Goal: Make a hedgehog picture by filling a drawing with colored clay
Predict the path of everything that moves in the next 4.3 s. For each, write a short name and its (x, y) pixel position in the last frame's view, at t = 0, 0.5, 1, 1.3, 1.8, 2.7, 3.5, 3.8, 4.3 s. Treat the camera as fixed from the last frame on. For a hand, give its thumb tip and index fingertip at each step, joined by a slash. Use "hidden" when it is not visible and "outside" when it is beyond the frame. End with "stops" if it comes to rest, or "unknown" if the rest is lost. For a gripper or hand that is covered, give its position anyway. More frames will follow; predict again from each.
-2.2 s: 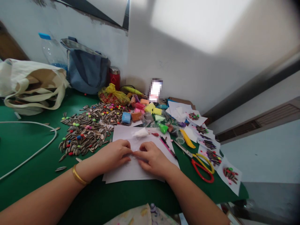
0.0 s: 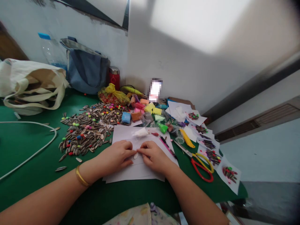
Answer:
left hand: (131, 161)/(137, 156) (132, 159)/(135, 157) (131, 161)/(137, 157) (133, 161)/(134, 154) (135, 157)/(132, 155) (135, 156)/(132, 154) (134, 156)/(133, 154) (133, 155)/(132, 156) (130, 152)/(131, 153)
right hand: (144, 155)/(135, 151) (144, 156)/(135, 151) (145, 157)/(136, 154) (145, 161)/(136, 157) (145, 159)/(136, 156) (145, 158)/(136, 154) (145, 160)/(136, 159) (145, 159)/(137, 159) (144, 162)/(133, 156)

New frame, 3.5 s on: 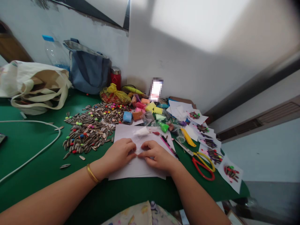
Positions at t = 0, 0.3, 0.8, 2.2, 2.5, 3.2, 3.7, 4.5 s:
small piece of white clay: (137, 154) (137, 153) (134, 152) (134, 149) (134, 148) (134, 148) (134, 150) (136, 152)
left hand: (135, 154)/(135, 153) (134, 154)/(133, 155) (131, 150)/(133, 152) (128, 146)/(133, 147) (129, 146)/(134, 145) (130, 147)/(135, 147) (131, 147)/(135, 148) (134, 160)/(139, 143)
right hand: (146, 158)/(138, 157) (147, 157)/(138, 157) (145, 160)/(134, 154) (135, 156)/(134, 153) (135, 154)/(134, 154) (134, 155)/(133, 154) (137, 156)/(135, 154) (141, 158)/(137, 148)

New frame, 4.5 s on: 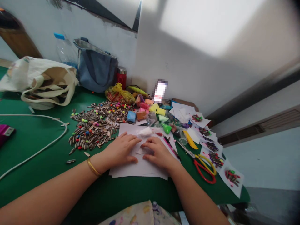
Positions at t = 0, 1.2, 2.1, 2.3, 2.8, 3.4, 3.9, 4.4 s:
left hand: (137, 159)/(142, 142) (133, 160)/(138, 149) stops

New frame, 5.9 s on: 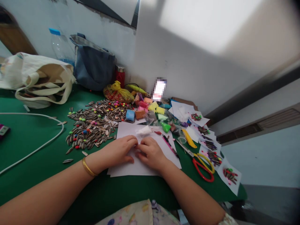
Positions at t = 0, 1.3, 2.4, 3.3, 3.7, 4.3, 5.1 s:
right hand: (137, 154)/(135, 149) (138, 154)/(143, 150) (140, 157)/(135, 153) (145, 156)/(139, 154) (144, 154)/(139, 151) (139, 152)/(138, 147) (142, 155)/(138, 152)

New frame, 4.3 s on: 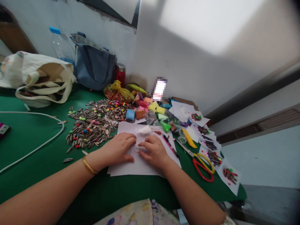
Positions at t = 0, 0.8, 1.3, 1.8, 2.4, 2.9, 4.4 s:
right hand: (139, 152)/(139, 146) (142, 154)/(138, 152) (144, 152)/(139, 150) (145, 150)/(141, 150) (145, 153)/(140, 153) (145, 156)/(139, 154) (138, 152)/(137, 151)

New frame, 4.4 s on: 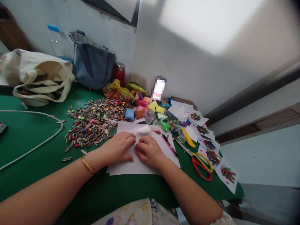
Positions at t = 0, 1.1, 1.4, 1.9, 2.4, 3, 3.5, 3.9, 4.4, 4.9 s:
right hand: (137, 151)/(136, 150) (143, 151)/(138, 149) (149, 144)/(143, 139) (143, 150)/(138, 148) (143, 149)/(137, 146) (145, 148)/(139, 146) (143, 153)/(137, 152) (141, 155)/(135, 152) (142, 153)/(136, 147) (152, 142)/(147, 137)

